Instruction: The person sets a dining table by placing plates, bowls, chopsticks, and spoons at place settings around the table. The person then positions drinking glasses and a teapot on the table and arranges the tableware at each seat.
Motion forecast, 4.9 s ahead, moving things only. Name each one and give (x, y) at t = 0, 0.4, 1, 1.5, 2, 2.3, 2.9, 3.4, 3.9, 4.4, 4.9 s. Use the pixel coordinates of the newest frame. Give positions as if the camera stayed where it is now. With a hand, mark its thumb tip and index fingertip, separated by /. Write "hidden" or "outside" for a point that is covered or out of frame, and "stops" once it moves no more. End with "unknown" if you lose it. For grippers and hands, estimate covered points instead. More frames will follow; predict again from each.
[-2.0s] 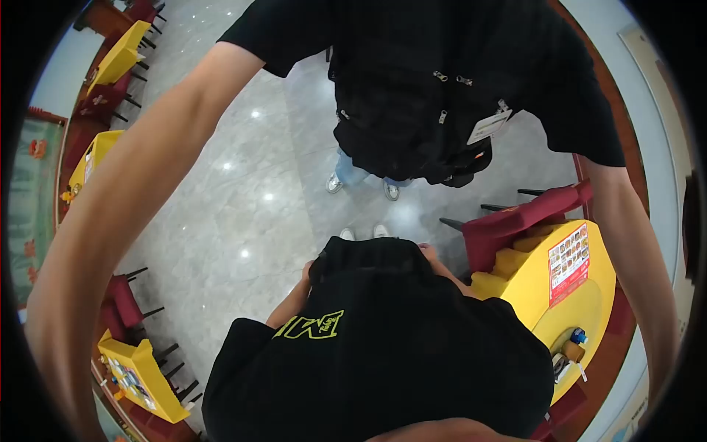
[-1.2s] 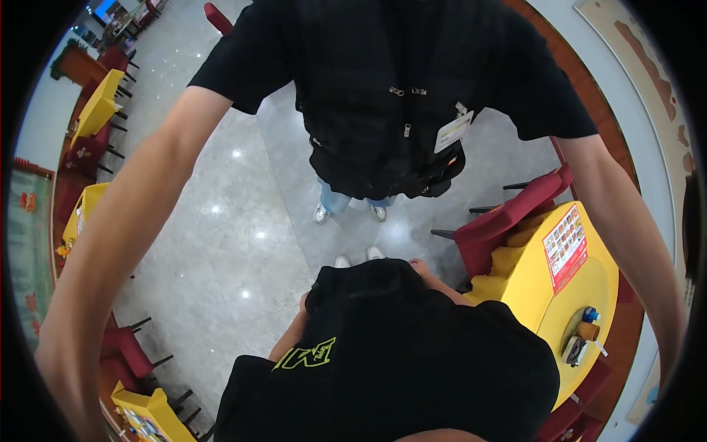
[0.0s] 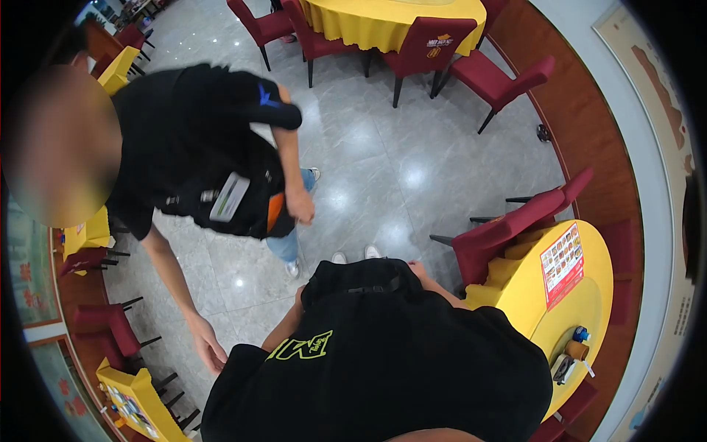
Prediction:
pair of black chopsticks: hidden hidden hidden hidden hidden hidden (131, 405) (131, 405) (131, 405) (132, 408) (116, 402)
left hand: (319, 287)/(323, 288) (317, 279)/(322, 279) (297, 296)/(302, 301) (233, 300)/(237, 298) (192, 326)/(195, 323) (206, 330)/(211, 329) (150, 394)/(151, 392) (161, 388)/(165, 386) (146, 408)/(148, 405) (130, 402)/(132, 401) (115, 401)/(116, 400)
right hand: (401, 262)/(404, 264) (403, 259)/(404, 263) (355, 223)/(361, 225) (239, 218)/(243, 218) (203, 228)/(208, 225) (152, 276)/(155, 274) (140, 311)/(142, 307) (124, 366)/(126, 364) (124, 408)/(125, 408) (127, 404)/(128, 403) (109, 394)/(110, 395)

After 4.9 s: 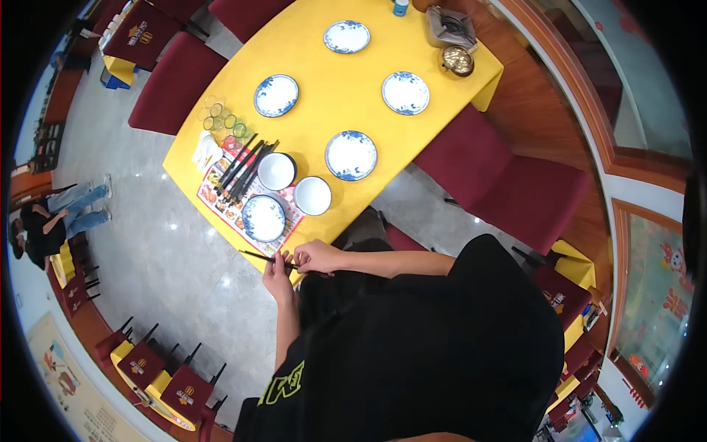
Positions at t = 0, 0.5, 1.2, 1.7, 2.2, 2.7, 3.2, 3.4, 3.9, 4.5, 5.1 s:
pair of black chopsticks: (271, 260) (408, 112) (399, 92) (391, 86) (391, 86) (401, 94) stops
pair of black chopsticks: hidden hidden (233, 156) (233, 156) (233, 156) (223, 146) (224, 141) (279, 125) (331, 123) (352, 147) (347, 141)
left hand: (277, 252)/(281, 250) (361, 209)/(363, 206) (246, 159)/(244, 159) (243, 174)/(244, 167) (244, 174)/(246, 169) (221, 154)/(217, 150) (246, 138)/(235, 136) (298, 130)/(288, 129) (336, 128)/(329, 129) (356, 150)/(349, 153) (321, 145)/(317, 145)
right hand: (301, 272)/(301, 263) (414, 133)/(418, 129) (405, 100)/(406, 94) (410, 97)/(410, 92) (385, 101)/(385, 99) unknown

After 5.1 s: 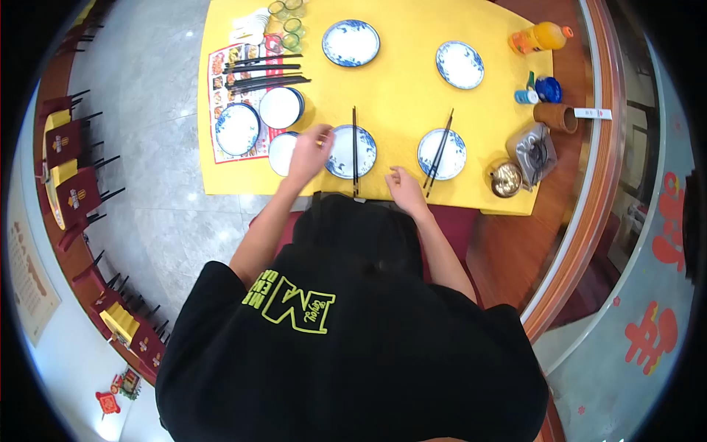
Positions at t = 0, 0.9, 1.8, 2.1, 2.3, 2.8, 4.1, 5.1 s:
pair of black chopsticks: (355, 152) (353, 148) (365, 150) (361, 150) (357, 146) (353, 147) (363, 156) (370, 146)
pair of black chopsticks: (265, 69) (265, 69) (250, 61) (209, 84) (213, 89) (247, 66) (266, 70) (266, 70)
small white bowl: (279, 107) (279, 107) (279, 107) (279, 107) (279, 107) (279, 107) (339, 157) (347, 149)
left hand: (332, 135)/(330, 129) (261, 81)/(263, 73) (242, 69)/(246, 62) (209, 91)/(209, 83) (222, 91)/(229, 80) (264, 72)/(266, 66) (356, 174)/(337, 137) (306, 124)/(286, 105)
right hand: (385, 180)/(393, 174) (358, 156)/(366, 153) (363, 156)/(372, 153) (359, 155)/(369, 152) (354, 150)/(365, 143) (326, 144)/(335, 134) (359, 168)/(363, 167) (373, 158)/(372, 159)

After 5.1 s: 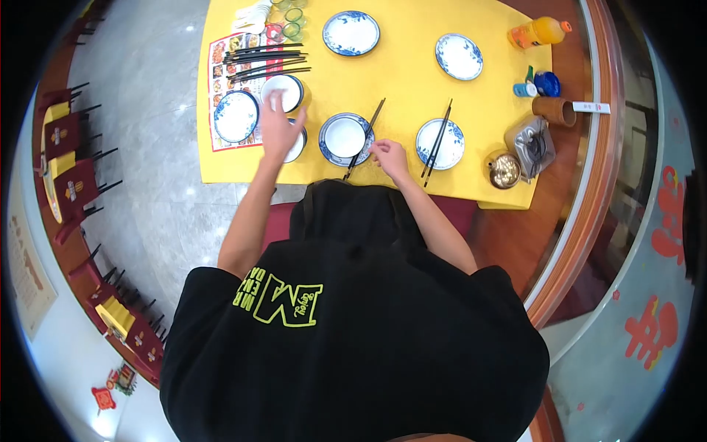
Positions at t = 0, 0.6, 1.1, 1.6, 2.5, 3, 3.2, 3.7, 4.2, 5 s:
pair of black chopsticks: (436, 143) (438, 140) (452, 155) stops
pair of black chopsticks: (365, 140) (365, 140) (365, 140) (365, 140) (365, 140) (365, 140) (365, 140) (365, 140) (381, 138) (368, 139)
small white bowl: (283, 93) (303, 89) (443, 143) stops
white ceramic spoon: hidden hidden hidden hidden (250, 20) (251, 18) (302, 89) (338, 123) stops
left hand: (305, 109)/(285, 90) (315, 103)/(287, 67) (439, 162)/(449, 126) (416, 140)/(414, 115) (252, 30)/(252, 23) (247, 22)/(245, 20) (294, 90)/(295, 86) (331, 119)/(331, 118) (337, 133)/(331, 128) (322, 106)/(317, 94)
right hand: (371, 146)/(370, 147) (432, 149)/(443, 145) (447, 160)/(456, 158) (447, 163)/(454, 159) (413, 174)/(417, 170) (398, 172)/(402, 170) (356, 140)/(368, 128) (368, 142)/(370, 126) (386, 139)/(393, 133) (371, 146)/(373, 142)

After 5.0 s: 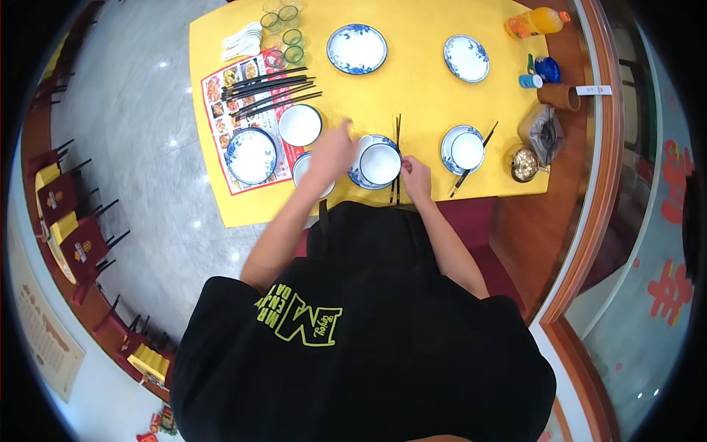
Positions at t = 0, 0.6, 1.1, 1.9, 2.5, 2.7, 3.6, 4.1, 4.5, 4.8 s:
pair of black chopsticks: (475, 160) (475, 160) (475, 160) (476, 156) (483, 149) stops
small white bowl: (299, 125) (299, 125) (299, 125) (299, 125) (299, 125) (299, 125) (306, 108) (364, 51) stops
small white bowl: hidden hidden hidden hidden hidden hidden hidden (299, 120) (298, 123) (323, 108)
white ceramic spoon: hidden hidden (240, 45) (442, 135) (447, 148) stops
left hand: (352, 137)/(342, 124) (239, 55)/(236, 45) (233, 54)/(236, 48) (447, 147)/(439, 145) (449, 151)/(444, 147) (448, 153)/(443, 148) (327, 120)/(291, 91) (376, 65)/(357, 32) (332, 73)/(323, 63) (290, 78)/(288, 76)
right hand: (401, 165)/(401, 161) (403, 168)/(405, 159) (452, 182)/(454, 179) (477, 162)/(480, 155) (489, 149)/(488, 148) (491, 153)/(490, 149) (453, 138)/(452, 129) (384, 124)/(382, 119) (315, 120)/(322, 116) (339, 104)/(341, 99)

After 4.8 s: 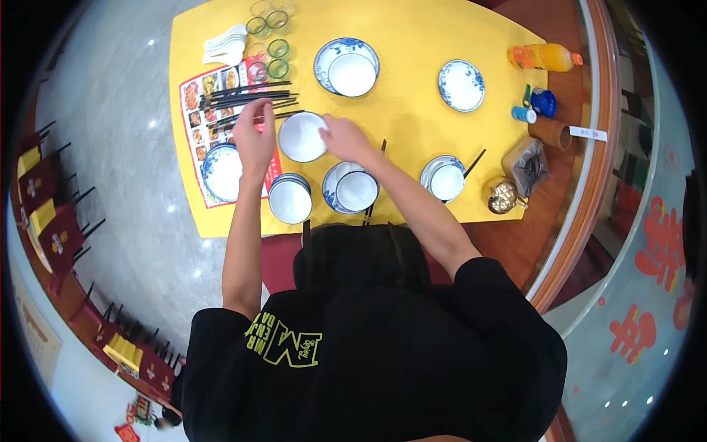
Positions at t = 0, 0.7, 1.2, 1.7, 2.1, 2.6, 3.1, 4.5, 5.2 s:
pair of black chopsticks: hidden (252, 97) (252, 97) (250, 100) (249, 102) (268, 121) (466, 132) (473, 96) (473, 96)
small white bowl: (304, 136) (461, 88) stops
white ceramic spoon: hidden hidden hidden hidden hidden hidden hidden (230, 57) (317, 55)
left hand: (270, 105)/(269, 101) (348, 84)/(339, 82) (244, 99)/(239, 93) (237, 105)/(246, 94) (239, 98)/(240, 95) (281, 126)/(291, 112) (459, 141)/(461, 133) (229, 63)/(225, 54) (312, 63)/(306, 57)
right hand: (321, 130)/(324, 123) (462, 99)/(458, 100) (457, 110)/(460, 108) (391, 141)/(392, 136) (388, 153)/(387, 149) (382, 165)/(382, 153) (463, 142)/(464, 136) (484, 105)/(489, 94) (461, 124)/(470, 120)

